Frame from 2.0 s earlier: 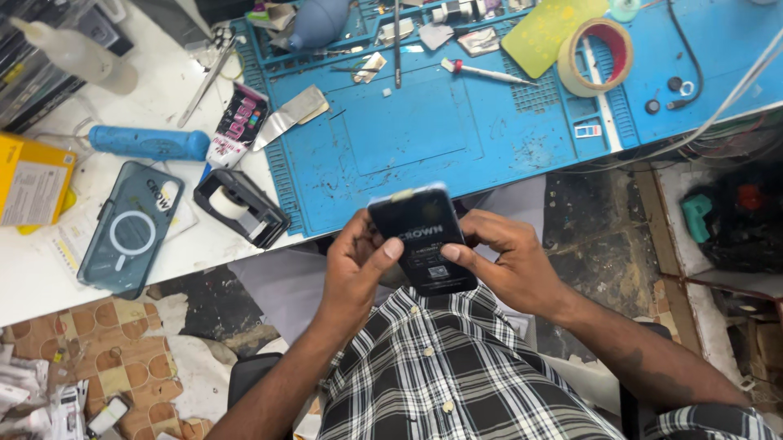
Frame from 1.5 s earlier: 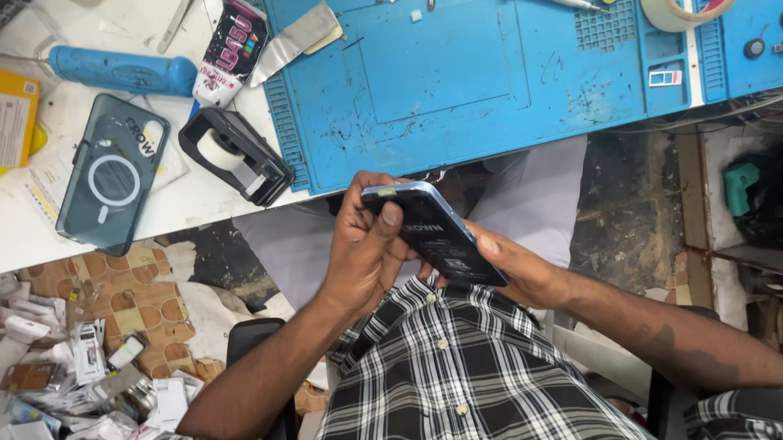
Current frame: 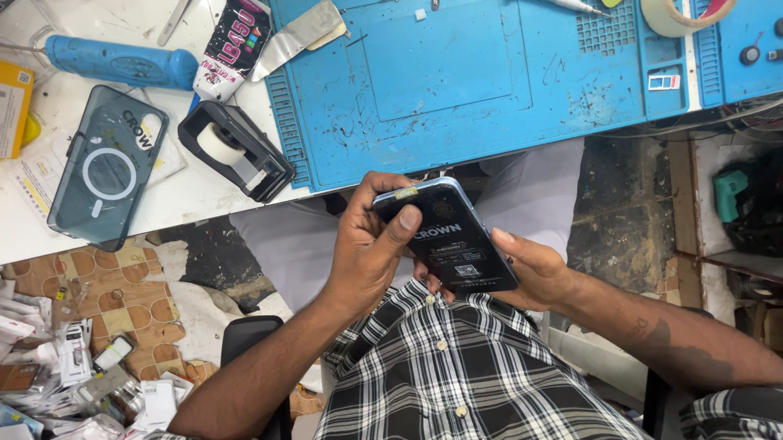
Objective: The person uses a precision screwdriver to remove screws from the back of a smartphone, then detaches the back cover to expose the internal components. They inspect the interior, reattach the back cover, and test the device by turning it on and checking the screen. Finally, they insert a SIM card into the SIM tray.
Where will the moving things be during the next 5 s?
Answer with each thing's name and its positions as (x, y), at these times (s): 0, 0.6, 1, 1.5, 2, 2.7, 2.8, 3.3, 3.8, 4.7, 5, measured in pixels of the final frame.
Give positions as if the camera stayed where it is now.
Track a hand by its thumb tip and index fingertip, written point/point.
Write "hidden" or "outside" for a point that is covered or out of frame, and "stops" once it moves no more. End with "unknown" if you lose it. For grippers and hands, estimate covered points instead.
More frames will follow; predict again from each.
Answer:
light blue smartphone with CROWN screen film: (448, 237) (453, 234) (457, 234) (454, 235) (439, 233) (432, 237) (431, 237) (421, 215) (519, 276) (456, 268) (450, 266)
left hand: (407, 212)/(411, 193) (397, 201)/(429, 178) (389, 197)/(435, 175) (404, 207)/(436, 177) (392, 199)/(401, 179) (399, 213)/(399, 193) (432, 222)/(425, 201) (340, 220)/(338, 189) (470, 286)/(480, 268) (450, 253)/(450, 214) (444, 249)/(443, 215)
right hand: (499, 225)/(425, 242) (509, 208)/(424, 238) (504, 208)/(426, 238) (510, 214)/(428, 243) (499, 247)/(484, 237) (488, 260)/(476, 246) (472, 245)/(460, 231) (479, 242)/(470, 225) (537, 207)/(527, 202) (531, 250)/(509, 231) (530, 279)/(512, 256)

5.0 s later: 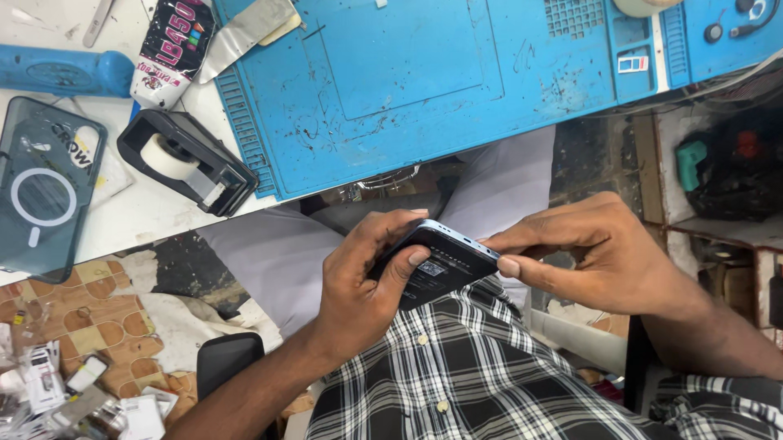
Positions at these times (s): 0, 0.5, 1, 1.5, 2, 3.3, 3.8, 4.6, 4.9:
light blue smartphone with CROWN screen film: (431, 266) (439, 272) (429, 294) (423, 274) (461, 226) (469, 273) (467, 265) (466, 280) (465, 282)
left hand: (423, 251)/(420, 215) (437, 267)/(440, 229) (440, 289)/(431, 247) (417, 251)/(400, 206) (435, 259)/(413, 222) (441, 331)/(454, 326) (447, 320)/(453, 317) (429, 326)/(431, 325) (430, 324)/(434, 328)
right hand: (511, 273)/(492, 250) (503, 278)/(481, 256) (475, 279)/(458, 261) (492, 205)/(451, 237) (472, 189)/(439, 197) (477, 242)/(442, 203) (474, 236)/(441, 200) (477, 256)/(441, 207) (476, 257)/(439, 209)

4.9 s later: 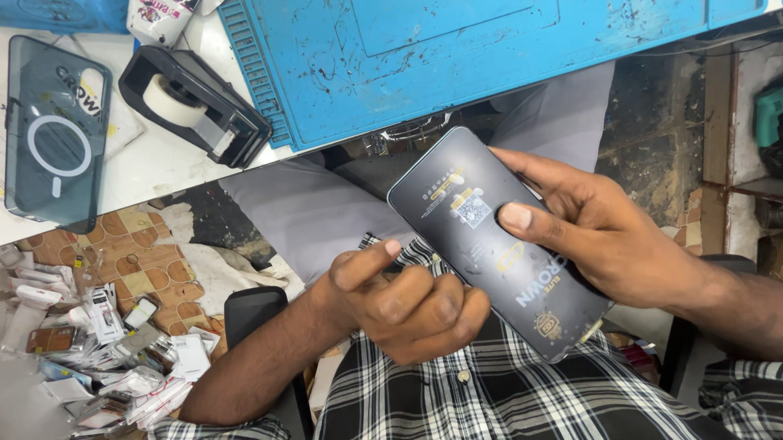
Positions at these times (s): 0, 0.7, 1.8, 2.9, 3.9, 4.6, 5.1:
light blue smartphone with CROWN screen film: (499, 242) (497, 252) (503, 233) (506, 217) (467, 216) (452, 226) (457, 266)
left hand: (457, 286)/(462, 290) (472, 285)/(474, 283) (477, 282)/(499, 273) (492, 281)/(492, 260) (441, 194)/(419, 133) (416, 176)/(423, 182) (444, 212)/(445, 216)
right hand: (514, 214)/(473, 159) (501, 207)/(457, 188) (502, 189)/(452, 176) (520, 174)/(476, 142) (574, 231)/(489, 202) (509, 250)/(457, 218) (493, 241)/(440, 277)

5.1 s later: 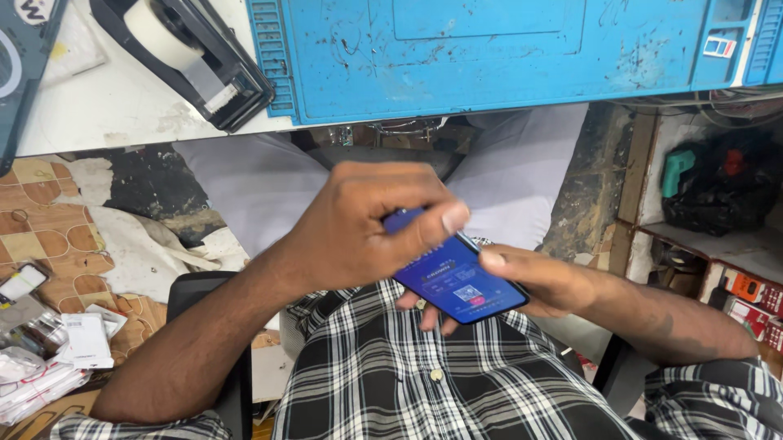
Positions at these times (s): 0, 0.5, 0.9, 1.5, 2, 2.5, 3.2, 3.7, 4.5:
light blue smartphone with CROWN screen film: (450, 271) (432, 244) (433, 236) (450, 236) (437, 200) (459, 225) (462, 225) (464, 219) (470, 217)
left hand: (459, 217)/(450, 220) (377, 145)/(436, 158) (371, 124)/(422, 106) (406, 113)/(417, 104) (405, 152)/(405, 105) (423, 191)/(430, 149) (424, 195)/(434, 149) (425, 190)/(432, 146) (428, 194)/(437, 137)
right hand: (486, 251)/(420, 280) (465, 292)/(429, 220) (477, 291)/(427, 215) (525, 268)/(434, 205) (518, 194)/(418, 215) (526, 220)/(425, 223) (527, 215)/(425, 232) (525, 203)/(429, 218) (558, 198)/(427, 229)

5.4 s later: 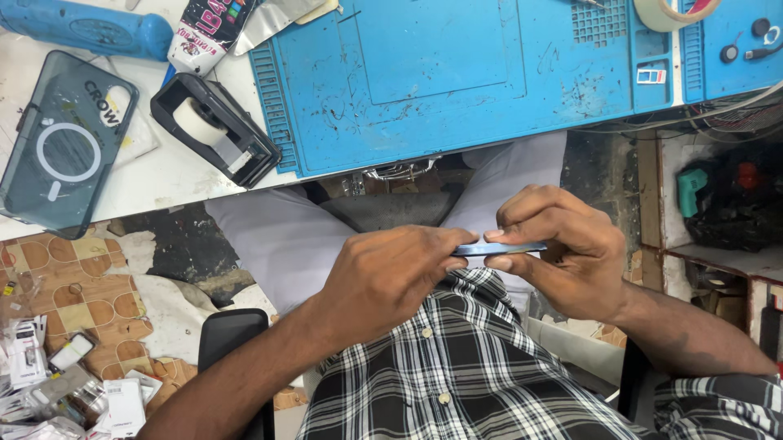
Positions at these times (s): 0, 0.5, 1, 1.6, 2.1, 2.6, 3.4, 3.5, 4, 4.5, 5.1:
light blue smartphone with CROWN screen film: (477, 249) (479, 243) (465, 244) (464, 246) (450, 251) (459, 259) (395, 236) (394, 243) (395, 222) (429, 61) (444, 73)
small SIM tray: (651, 76) (651, 76) (651, 76) (651, 76) (651, 76) (651, 76) (651, 76) (651, 76) (656, 74) (625, 37) (556, 71)
red and white SIM card: (657, 76) (657, 76) (657, 76) (657, 76) (657, 76) (657, 76) hidden hidden hidden hidden (546, 79)
left hand: (459, 269)/(460, 238) (452, 264)/(451, 241) (453, 267)/(449, 238) (456, 273)/(454, 233) (436, 265)/(439, 231) (461, 279)/(463, 237) (363, 171)/(380, 178) (363, 170)/(381, 176) (361, 148)/(381, 159) outside outside
right hand: (494, 267)/(499, 240) (483, 260)/(482, 240) (489, 253)/(490, 230) (478, 259)/(479, 235) (471, 263)/(478, 242) (491, 273)/(492, 251) (667, 78)/(673, 58) (656, 84)/(661, 65) (660, 79)/(670, 65) (607, 37)/(604, 29) (554, 78)/(546, 71)

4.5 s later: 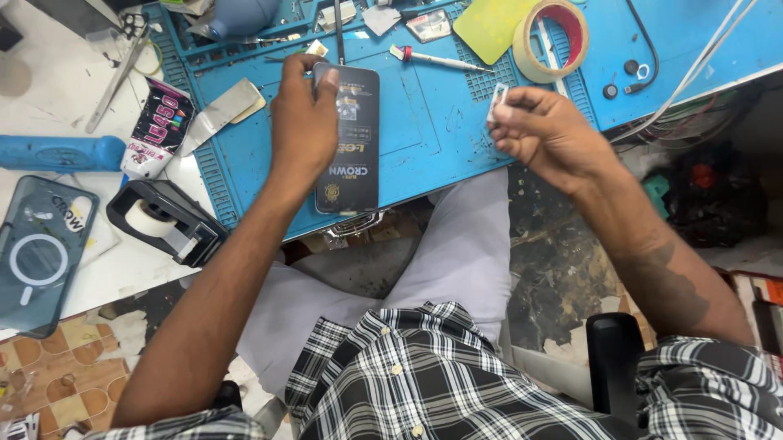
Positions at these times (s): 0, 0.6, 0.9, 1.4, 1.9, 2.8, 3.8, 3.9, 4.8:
light blue smartphone with CROWN screen film: (347, 138) (364, 144) (365, 129) stops
small SIM tray: (498, 101) (452, 133) (443, 140) (391, 171) (310, 185) (284, 177) (301, 191) stops
red and white SIM card: hidden (449, 139) (441, 145) (393, 157) (341, 171) (320, 166) (326, 181) stops
left hand: (336, 59)/(320, 48) (340, 87)/(326, 61) (340, 99)/(327, 56) (390, 156)/(384, 146) (297, 165)/(306, 159) (271, 168)/(273, 156) (297, 172)/(301, 154) stops
right hand: (487, 103)/(485, 95) (453, 138)/(448, 132) (447, 149)/(441, 144) (412, 176)/(402, 160) (356, 167)/(346, 160) (336, 161)/(331, 154) (341, 180)/(332, 166) stops

